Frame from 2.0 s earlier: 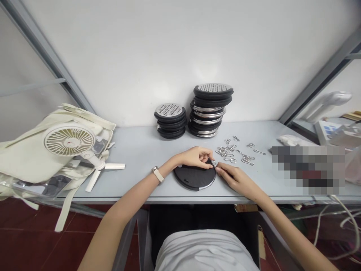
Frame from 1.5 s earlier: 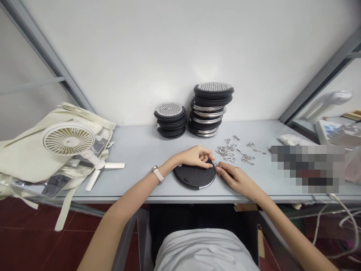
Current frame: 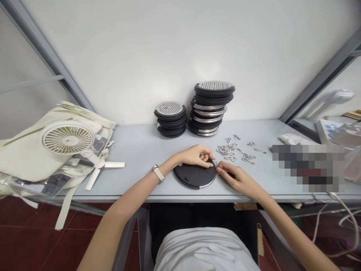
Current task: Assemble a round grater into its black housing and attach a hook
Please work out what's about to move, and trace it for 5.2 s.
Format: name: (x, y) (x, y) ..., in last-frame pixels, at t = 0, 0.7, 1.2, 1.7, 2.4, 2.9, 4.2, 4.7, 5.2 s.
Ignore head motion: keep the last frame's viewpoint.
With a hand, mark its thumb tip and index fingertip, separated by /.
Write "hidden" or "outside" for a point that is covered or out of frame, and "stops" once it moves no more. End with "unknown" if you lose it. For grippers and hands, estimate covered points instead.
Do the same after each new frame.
left hand: (214, 167)/(214, 163) (213, 168)/(213, 163) (213, 167)/(212, 162) (211, 167)/(214, 158) (213, 166)/(220, 158) stops

